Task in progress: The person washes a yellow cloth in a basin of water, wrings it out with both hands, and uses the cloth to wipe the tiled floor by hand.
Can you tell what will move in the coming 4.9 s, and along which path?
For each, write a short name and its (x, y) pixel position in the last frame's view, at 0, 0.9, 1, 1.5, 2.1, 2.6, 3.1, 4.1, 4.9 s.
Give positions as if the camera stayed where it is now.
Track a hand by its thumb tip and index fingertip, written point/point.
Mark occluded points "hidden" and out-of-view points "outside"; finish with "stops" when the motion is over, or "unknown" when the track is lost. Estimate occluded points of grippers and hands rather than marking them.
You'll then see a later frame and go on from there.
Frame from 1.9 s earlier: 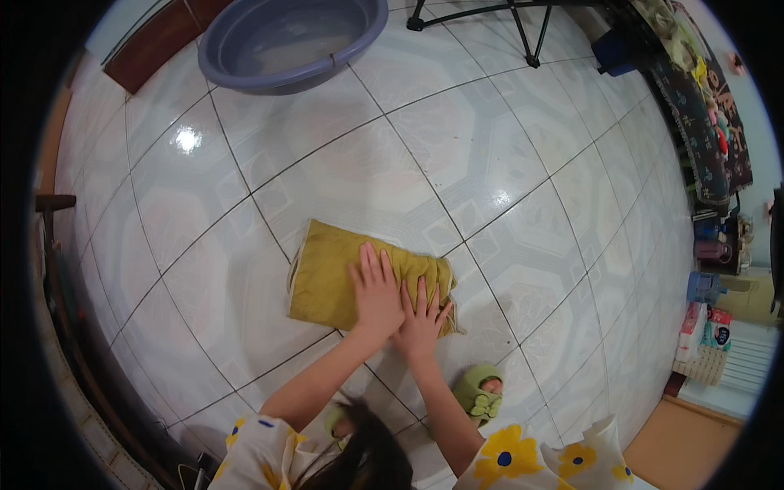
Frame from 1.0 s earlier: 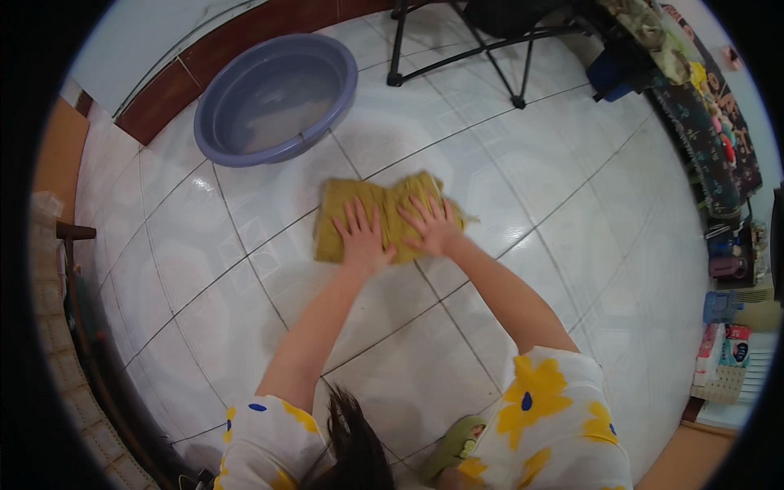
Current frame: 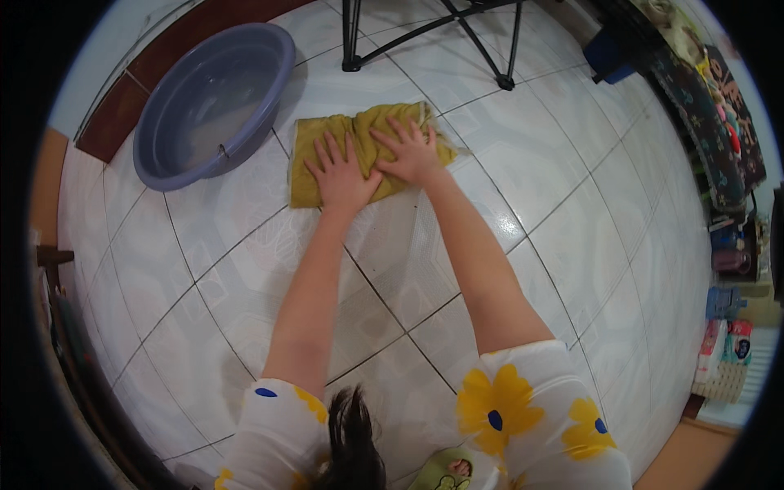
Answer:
yellow cloth: (365, 154) (490, 356) (480, 328) (409, 180) (394, 261) (374, 115) (379, 140) (496, 245) (470, 140)
left hand: (379, 174)/(349, 137) (486, 389)/(491, 347) (475, 360)/(475, 315) (408, 204)/(391, 161) (388, 299)/(374, 245) (370, 138)/(358, 96) (377, 159)/(365, 115) (496, 279)/(485, 234) (455, 148)/(452, 117)
right hand: (378, 171)/(374, 134) (492, 382)/(504, 350) (483, 356)/(493, 320) (409, 197)/(415, 161) (398, 292)/(401, 248) (378, 133)/(389, 102) (388, 155)/(399, 124) (513, 279)/(510, 243) (473, 161)/(475, 129)

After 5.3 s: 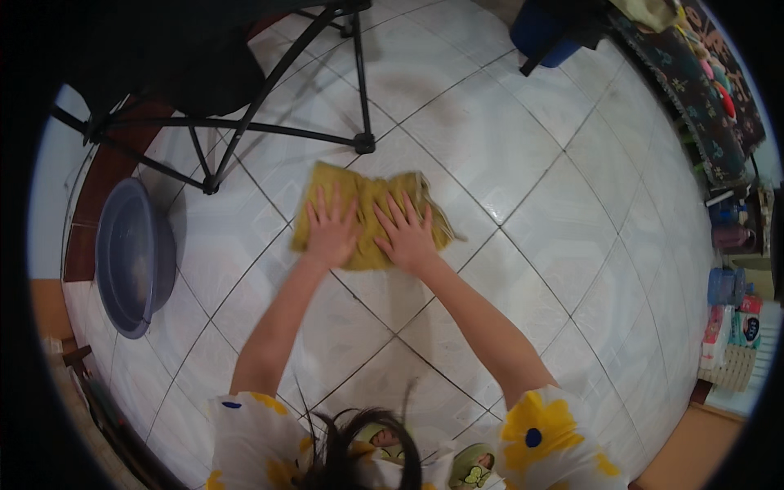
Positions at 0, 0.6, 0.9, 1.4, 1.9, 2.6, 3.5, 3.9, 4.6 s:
yellow cloth: (369, 217) (438, 263) (440, 168) (451, 254) (450, 145) (474, 208) (523, 127) (470, 214) (461, 227)
left hand: (360, 230)/(355, 199) (437, 277)/(439, 241) (437, 175)/(430, 144) (454, 283)/(444, 234) (449, 156)/(443, 122) (468, 234)/(466, 189) (517, 133)/(521, 102) (458, 237)/(469, 195) (447, 254)/(450, 211)
right hand: (377, 241)/(377, 207) (442, 289)/(453, 259) (443, 185)/(453, 156) (448, 284)/(464, 251) (455, 159)/(461, 132) (475, 233)/(487, 203) (520, 138)/(536, 125) unknown

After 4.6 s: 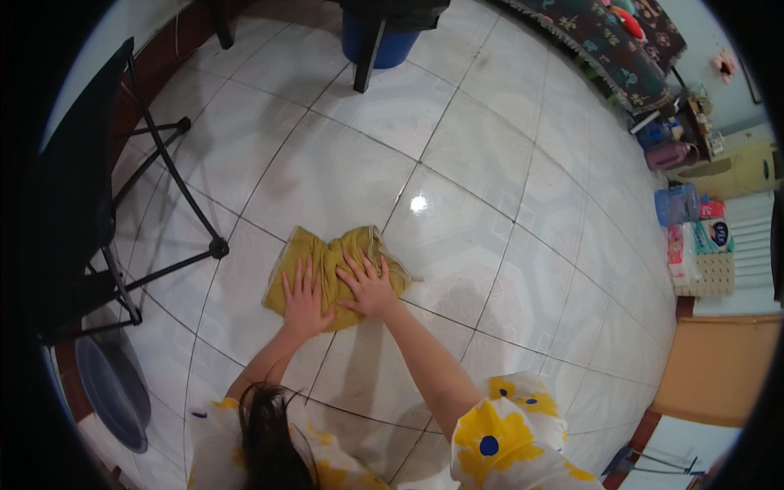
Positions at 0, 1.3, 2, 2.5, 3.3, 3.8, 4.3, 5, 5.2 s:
yellow cloth: (334, 279) (452, 282) (435, 280) (434, 233) (454, 263) (469, 236) (483, 189) (477, 175) (482, 161)
left hand: (331, 308)/(318, 269) (457, 296)/(438, 263) (426, 304)/(425, 265) (436, 252)/(437, 213) (454, 284)/(455, 246) (468, 251)/(467, 211) (486, 198)/(471, 163) (482, 186)/(463, 155) (482, 171)/(464, 140)
right hand: (341, 304)/(340, 269) (465, 304)/(459, 273) (437, 307)/(447, 275) (435, 258)/(451, 227) (452, 295)/(470, 268) (465, 264)/(483, 240) (487, 212)/(498, 183) unknown

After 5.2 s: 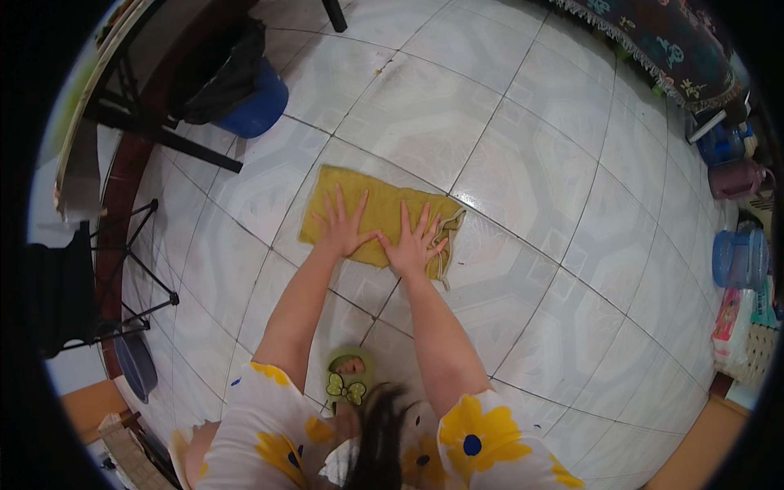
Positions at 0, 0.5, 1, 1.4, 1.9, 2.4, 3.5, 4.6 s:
yellow cloth: (380, 222) (407, 158) (423, 141) (426, 130) (428, 125) (433, 113) hidden (467, 63)
left hand: (381, 234)/(365, 193) (406, 173)/(405, 133) (422, 157)/(425, 120) (423, 145)/(432, 107) (425, 139)/(434, 102) (435, 129)/(437, 93) unknown
right hand: (378, 236)/(405, 203) (405, 177)/(435, 151) (421, 162)/(451, 142) (419, 154)/(452, 137) unknown

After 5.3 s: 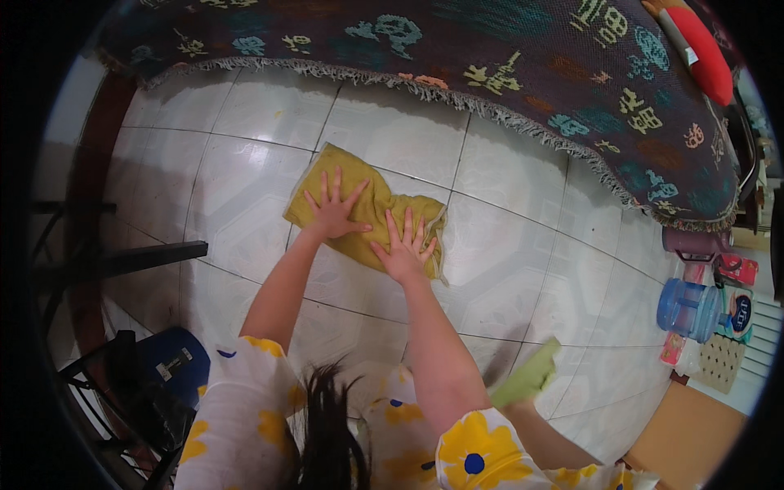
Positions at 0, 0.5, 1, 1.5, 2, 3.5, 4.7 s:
yellow cloth: (366, 212) (373, 187) (390, 129) (401, 110) (402, 211) (462, 293) (511, 172)
left hand: (370, 230)/(366, 183) (377, 203)/(367, 159) (402, 131)/(381, 102) (402, 98)/(386, 77) (408, 226)/(397, 188) (461, 315)/(447, 284) (511, 177)/(506, 144)

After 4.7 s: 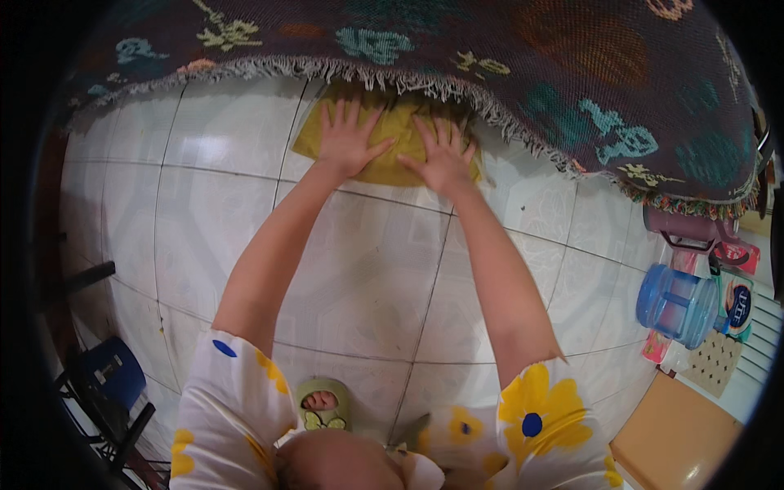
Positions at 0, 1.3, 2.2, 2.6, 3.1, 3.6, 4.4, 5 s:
yellow cloth: (390, 138) (367, 231) (362, 272) (385, 149) (380, 174) (384, 303) (413, 326) (430, 307)
left hand: (390, 145)/(380, 103) (358, 246)/(347, 203) (352, 292)/(345, 249) (376, 168)/(370, 121) (370, 194)/(367, 145) (376, 326)/(373, 285) (410, 354)/(406, 319) (421, 328)/(418, 292)

